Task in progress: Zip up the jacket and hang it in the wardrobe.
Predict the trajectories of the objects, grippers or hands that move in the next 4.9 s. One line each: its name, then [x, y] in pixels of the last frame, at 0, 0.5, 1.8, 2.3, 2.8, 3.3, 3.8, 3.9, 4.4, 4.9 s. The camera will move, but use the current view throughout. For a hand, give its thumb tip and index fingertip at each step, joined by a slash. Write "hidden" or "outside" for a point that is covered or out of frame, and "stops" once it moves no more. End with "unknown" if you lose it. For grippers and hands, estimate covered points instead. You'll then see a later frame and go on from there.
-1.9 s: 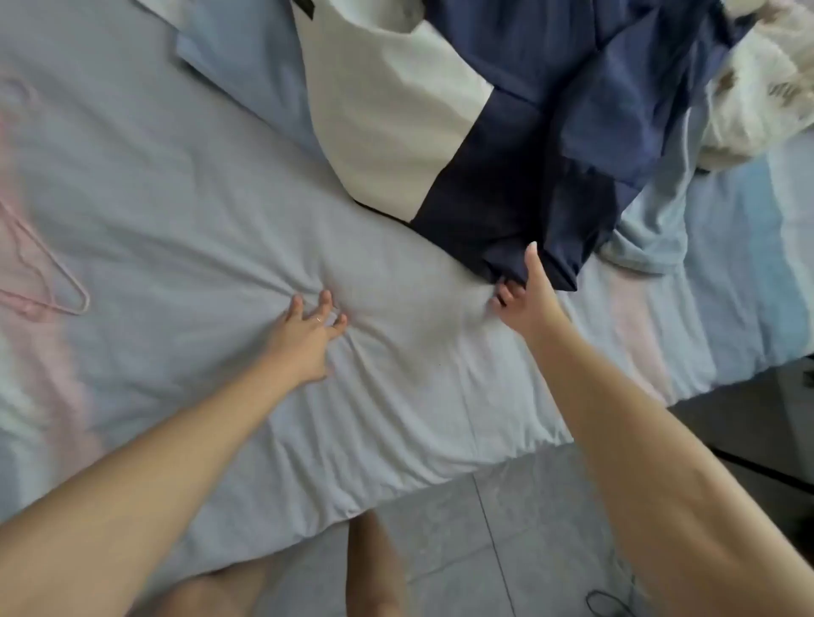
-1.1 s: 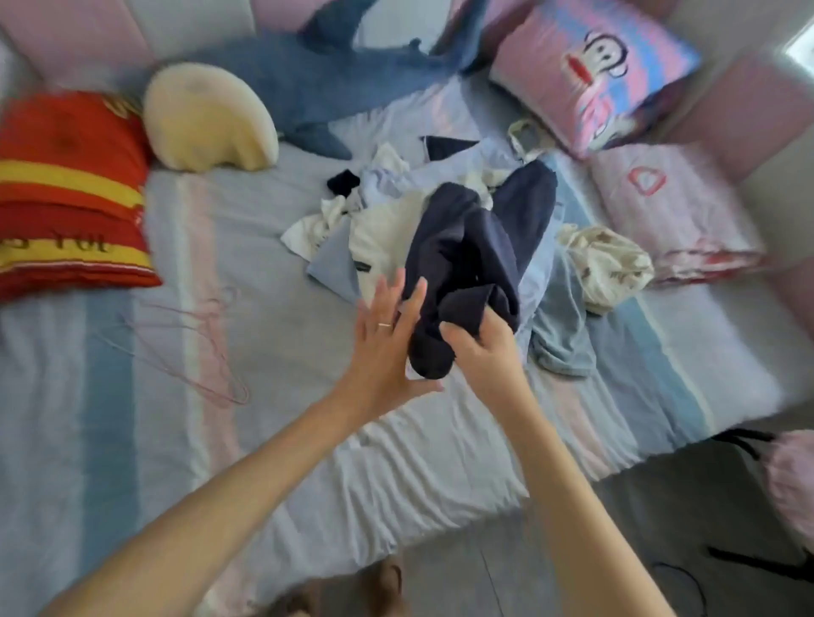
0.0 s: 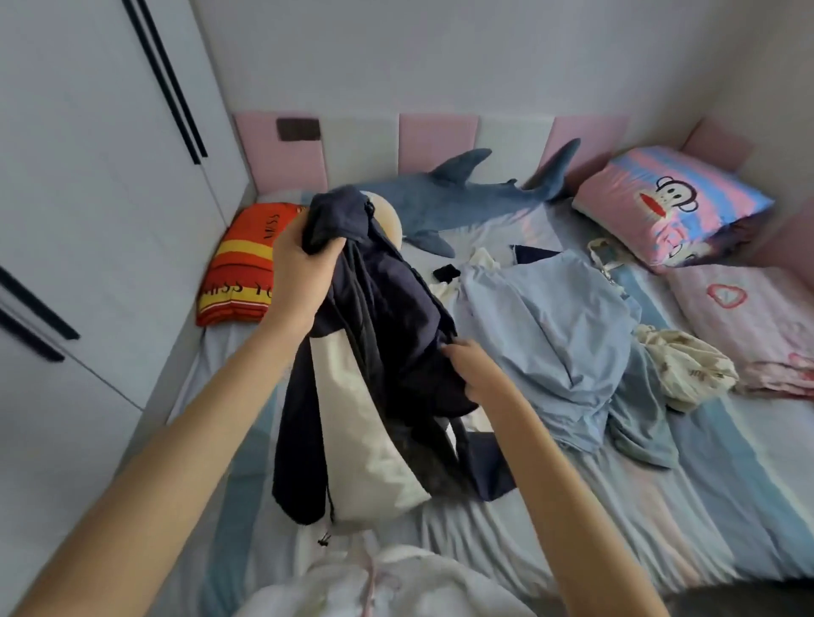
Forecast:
navy and cream jacket: [382, 369] [384, 397] [357, 361] [374, 365] [420, 348] [414, 389] [407, 420] [409, 420] [392, 418] [382, 419]
left hand: [342, 230]/[339, 223] [324, 289]/[324, 276] [187, 218]/[182, 199] [269, 203]/[283, 220] [366, 192]/[350, 177] [413, 483]/[413, 468] [421, 519]/[422, 496] [419, 518]/[422, 498] [388, 500]/[390, 501] [367, 509]/[364, 507]
right hand: [436, 350]/[426, 350] [420, 419]/[437, 414] [427, 230]/[412, 227] [401, 213]/[374, 248] [451, 186]/[474, 164] [504, 491]/[515, 494] [503, 468]/[514, 460] [475, 467]/[474, 451] [408, 527]/[398, 510] [377, 498]/[362, 520]

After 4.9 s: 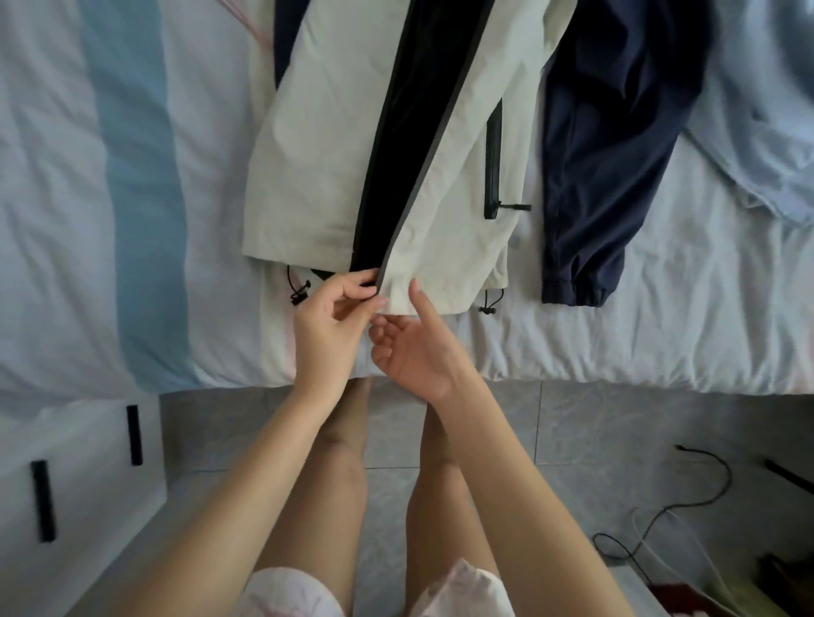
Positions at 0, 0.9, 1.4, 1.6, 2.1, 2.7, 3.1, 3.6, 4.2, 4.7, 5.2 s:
navy and cream jacket: [432, 102] [420, 102] [420, 106] [420, 97] [431, 99] [428, 103] [427, 108] [431, 117] [428, 121] [434, 121] [415, 113]
left hand: [380, 299]/[375, 299] [327, 261]/[331, 268] [351, 222]/[349, 226] [369, 209]/[367, 215] [390, 216]/[393, 215] [392, 221]/[390, 226] [392, 214]/[386, 216] [402, 224]/[397, 235] [400, 217]/[401, 238] [405, 242]/[401, 252] [350, 239]/[346, 248]
right hand: [402, 280]/[369, 310] [410, 264]/[397, 274] [411, 273]/[398, 255] [425, 254]/[416, 244] [406, 245]/[400, 244] [410, 240]/[405, 242] [403, 245]/[398, 245] [408, 247]/[404, 252] [411, 247]/[408, 252] [409, 254]/[417, 264] [365, 259]/[374, 270]

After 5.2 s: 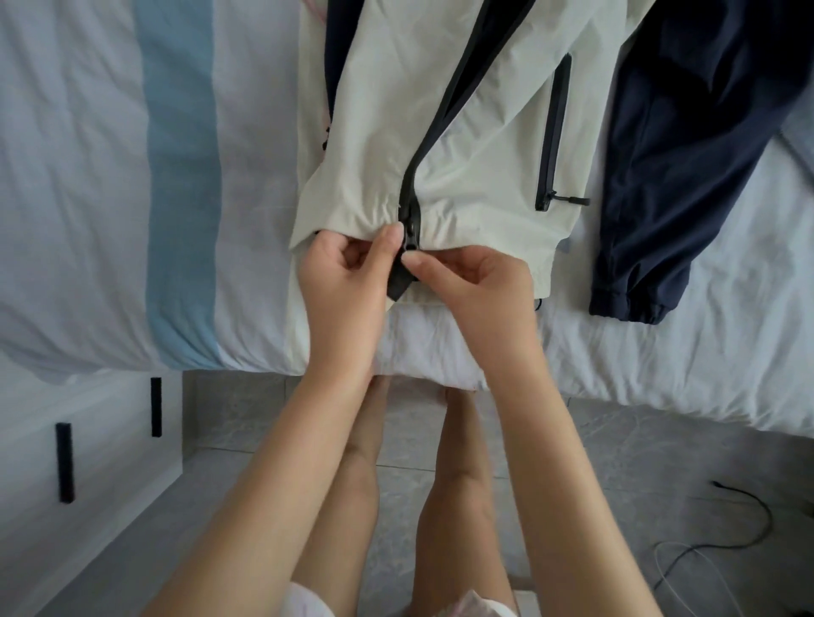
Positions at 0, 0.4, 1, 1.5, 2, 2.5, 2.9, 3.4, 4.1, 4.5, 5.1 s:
navy and cream jacket: [483, 83] [461, 92] [453, 104] [447, 95] [446, 78] [441, 69] [434, 62] [430, 74] [438, 81] [442, 78] [440, 85]
left hand: [393, 224]/[388, 234] [384, 240]/[373, 250] [366, 271]/[355, 275] [393, 247]/[398, 264] [378, 240]/[375, 275] [373, 235]/[372, 268] [329, 234]/[335, 254] [357, 226]/[354, 259] [348, 256]/[362, 270] [376, 241]/[383, 257] [355, 247]/[359, 266]
right hand: [408, 248]/[416, 261] [397, 252]/[394, 236] [397, 256]/[396, 253] [416, 240]/[414, 239] [405, 220]/[411, 227] [396, 204]/[402, 212] [340, 216]/[365, 217] [383, 213]/[386, 225] [368, 235]/[377, 241] [410, 228]/[412, 237] [383, 236]/[379, 252]

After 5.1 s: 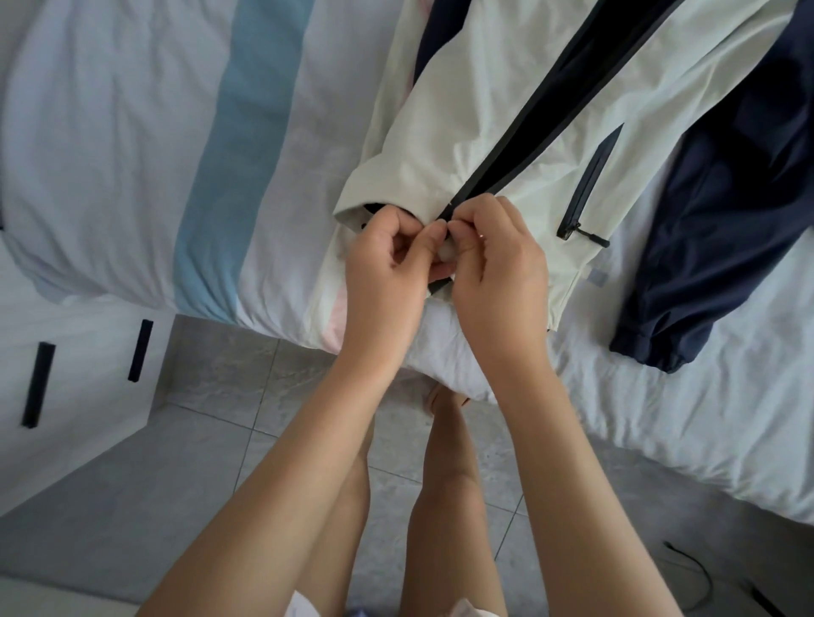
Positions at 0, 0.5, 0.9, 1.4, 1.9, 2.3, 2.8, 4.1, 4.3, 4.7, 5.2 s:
navy and cream jacket: [572, 89] [581, 66] [587, 58] [588, 72] [592, 67] [592, 36] outside [623, 7] outside outside outside
left hand: [433, 227]/[432, 246] [461, 196]/[458, 231] [475, 176]/[471, 209] [474, 196]/[461, 237] [472, 208]/[465, 247] [449, 191]/[436, 238] [492, 67]/[482, 127] [485, 136]/[472, 186] [443, 156]/[427, 203] [430, 189]/[420, 226] [416, 139]/[417, 179]
right hand: [467, 222]/[457, 237] [491, 184]/[495, 200] [511, 164]/[512, 185] [504, 181]/[511, 201] [481, 208]/[473, 213] [461, 198]/[464, 221] [513, 73]/[516, 116] [502, 139]/[507, 172] [454, 149]/[461, 180] [447, 177]/[444, 205] [448, 153]/[450, 172]

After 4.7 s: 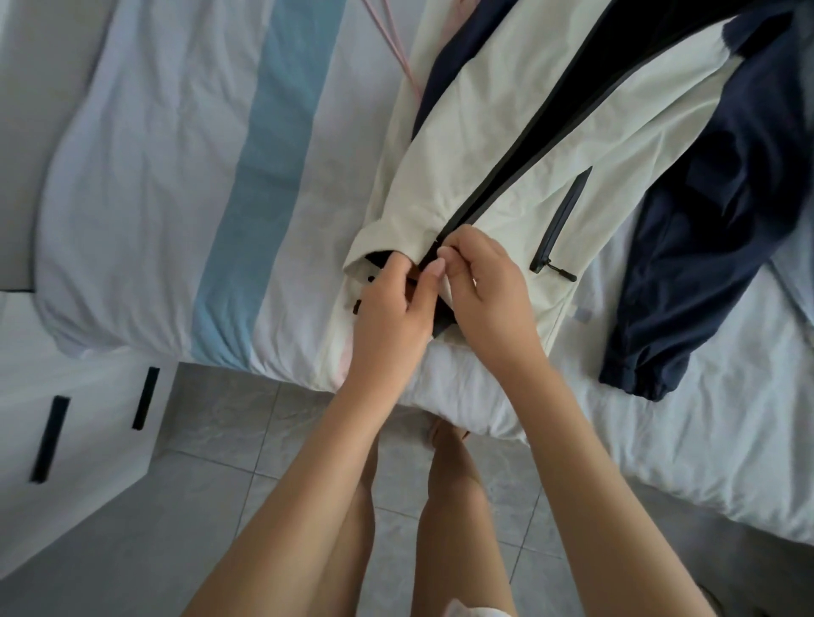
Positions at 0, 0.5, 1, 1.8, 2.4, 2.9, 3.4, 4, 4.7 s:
navy and cream jacket: [579, 108] [572, 106] [567, 98] [571, 103] [586, 126] hidden hidden hidden hidden
left hand: [436, 258]/[428, 289] [422, 216]/[425, 251] [423, 219]/[413, 252] [415, 232]/[412, 273] [450, 246]/[458, 258] unknown
right hand: [450, 247]/[448, 271] [449, 227]/[451, 242] [452, 223]/[450, 242] [446, 225]/[442, 244] [492, 223]/[482, 253] outside unknown

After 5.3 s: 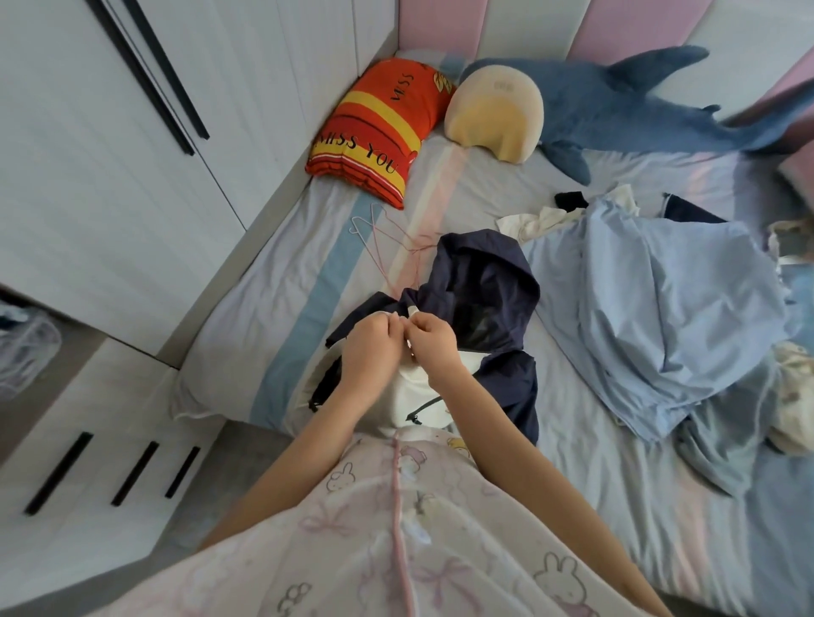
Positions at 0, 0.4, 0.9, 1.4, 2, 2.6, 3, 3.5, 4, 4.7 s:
navy and cream jacket: [458, 343] [465, 330] [460, 327] [454, 331] [449, 336] [449, 325] [442, 312] [435, 316] [430, 325] [436, 322]
left hand: [390, 312]/[396, 337] [393, 287]/[404, 301] [400, 305]/[420, 302] [389, 303]/[407, 324] [398, 328]/[433, 346] [410, 312]/[431, 329] [422, 289]/[444, 308] [431, 282]/[422, 311] [428, 288]/[407, 317] [397, 305]/[401, 333]
right hand: [399, 321]/[412, 338] [411, 294]/[424, 316] [419, 298]/[420, 315] [408, 306]/[412, 328] [413, 329]/[418, 339] [425, 313]/[428, 332] [429, 296]/[433, 306] [423, 301]/[438, 333] [442, 301]/[433, 316] [422, 318]/[413, 330]

